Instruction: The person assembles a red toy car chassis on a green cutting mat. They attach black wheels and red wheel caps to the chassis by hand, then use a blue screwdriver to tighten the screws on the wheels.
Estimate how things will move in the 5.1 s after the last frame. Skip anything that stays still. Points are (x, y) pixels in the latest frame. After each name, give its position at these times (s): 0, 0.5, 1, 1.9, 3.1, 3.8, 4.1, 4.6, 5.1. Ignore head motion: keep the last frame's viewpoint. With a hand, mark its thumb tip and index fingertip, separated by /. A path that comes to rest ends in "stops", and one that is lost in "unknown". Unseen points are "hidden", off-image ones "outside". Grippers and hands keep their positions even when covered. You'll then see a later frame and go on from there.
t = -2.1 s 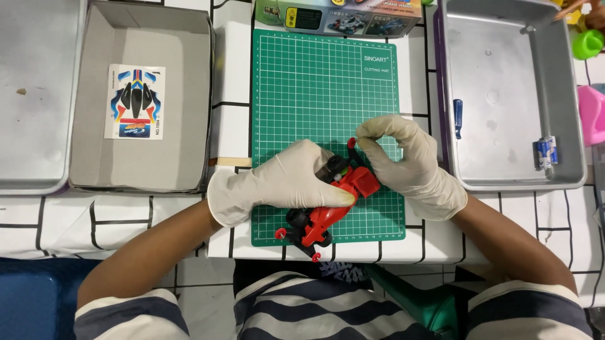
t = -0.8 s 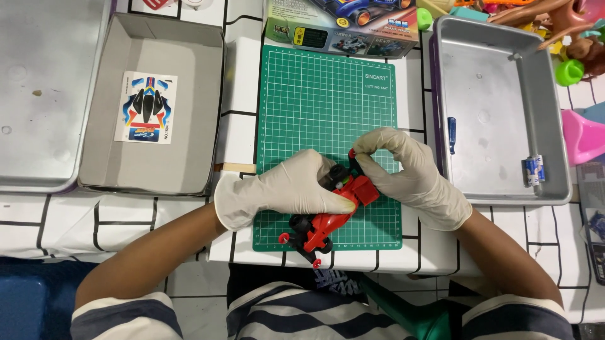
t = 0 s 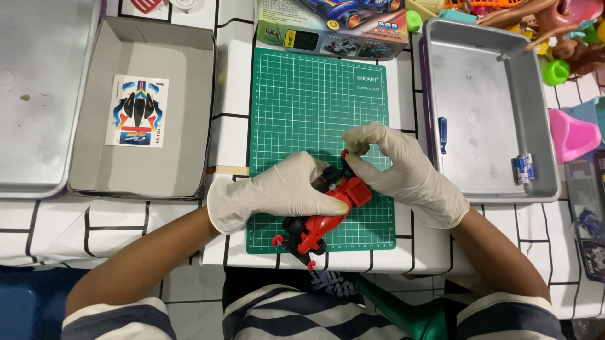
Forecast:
red toy car: (328, 212) (328, 211) (328, 211) (327, 212) (330, 207) (333, 160) (338, 170) (340, 183) (342, 183)
blue screwdriver: (442, 135) (442, 135) (442, 135) (442, 135) (442, 135) (466, 123) (432, 118) (433, 130) (424, 130)
left hand: (346, 211)/(329, 206) (346, 211)/(329, 207) (349, 212)/(332, 205) (346, 212)/(332, 205) (352, 212)/(337, 203) (336, 153)/(335, 138) (344, 172)/(342, 146) (350, 187)/(347, 162) (351, 187)/(349, 161)
right hand: (347, 153)/(344, 143) (349, 153)/(345, 143) (352, 157)/(344, 147) (356, 158)/(344, 144) (398, 129)/(389, 107) (482, 104)/(470, 95) (430, 119)/(430, 91) (417, 135)/(449, 114) (407, 135)/(441, 114)

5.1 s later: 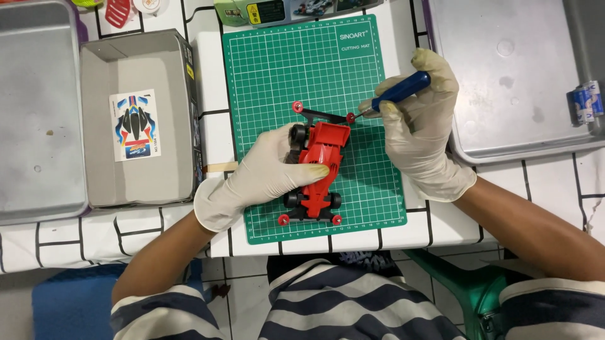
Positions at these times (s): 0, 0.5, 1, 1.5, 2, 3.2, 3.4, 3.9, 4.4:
red toy car: (320, 167) (319, 168) (318, 166) (292, 122) (290, 118) (291, 120) (306, 151) (316, 194) (316, 195)
blue screwdriver: (394, 93) (396, 95) (392, 95) (375, 140) (364, 144) (358, 169) (393, 135) (372, 129) (372, 131)
left hand: (326, 170)/(328, 141) (327, 170)/(327, 146) (327, 169)/(327, 146) (299, 126)/(286, 100) (297, 123)/(285, 96) (300, 122)/(282, 95) (312, 151)/(314, 132) (323, 199)/(308, 193) (325, 199)/(308, 193)
right hand: (384, 100)/(419, 67) (377, 100)/(417, 64) (386, 104)/(414, 66) (370, 148)/(394, 108) (359, 149)/(367, 123) (350, 164)/(354, 158) (390, 137)/(419, 99) (378, 127)/(402, 105) (374, 134)/(398, 110)

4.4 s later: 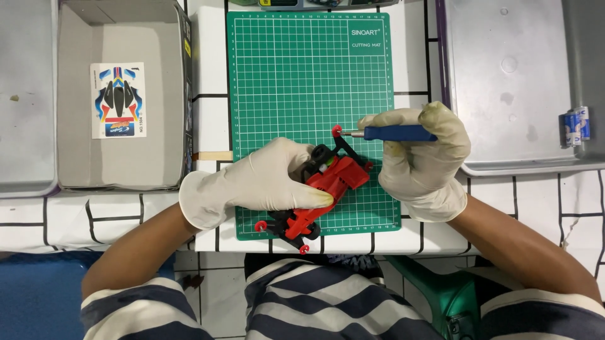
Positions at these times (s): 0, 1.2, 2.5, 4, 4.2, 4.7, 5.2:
red toy car: (320, 194) (319, 193) (305, 96) (303, 96) (303, 97) (302, 97) (267, 97)
blue screwdriver: (391, 133) (389, 129) (353, 160) (346, 173) (347, 171) (421, 151) (469, 72)
left hand: (329, 199)/(312, 191) (330, 200)/(313, 190) (312, 110)/(286, 78) (311, 111)/(284, 78) (311, 111)/(286, 81) (312, 112)/(287, 81) (266, 99)/(257, 73)
right hand: (388, 136)/(419, 114) (383, 135)/(414, 101) (348, 165)/(360, 145) (334, 182)/(357, 178) (333, 188)/(352, 152) (392, 174)/(408, 179) (463, 74)/(475, 47)

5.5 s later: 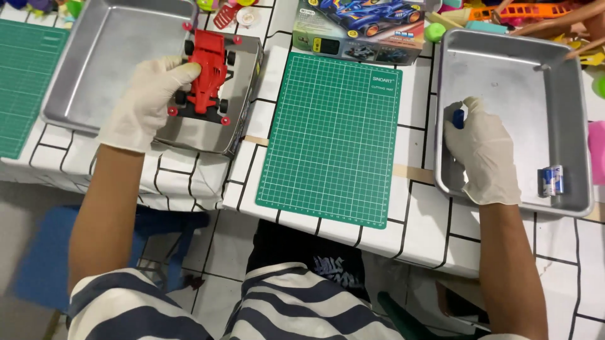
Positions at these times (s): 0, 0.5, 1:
red toy car: (206, 74) (215, 104) (211, 101)
left hand: (199, 71)/(198, 74) (208, 100)/(199, 97) (171, 122)/(147, 151)

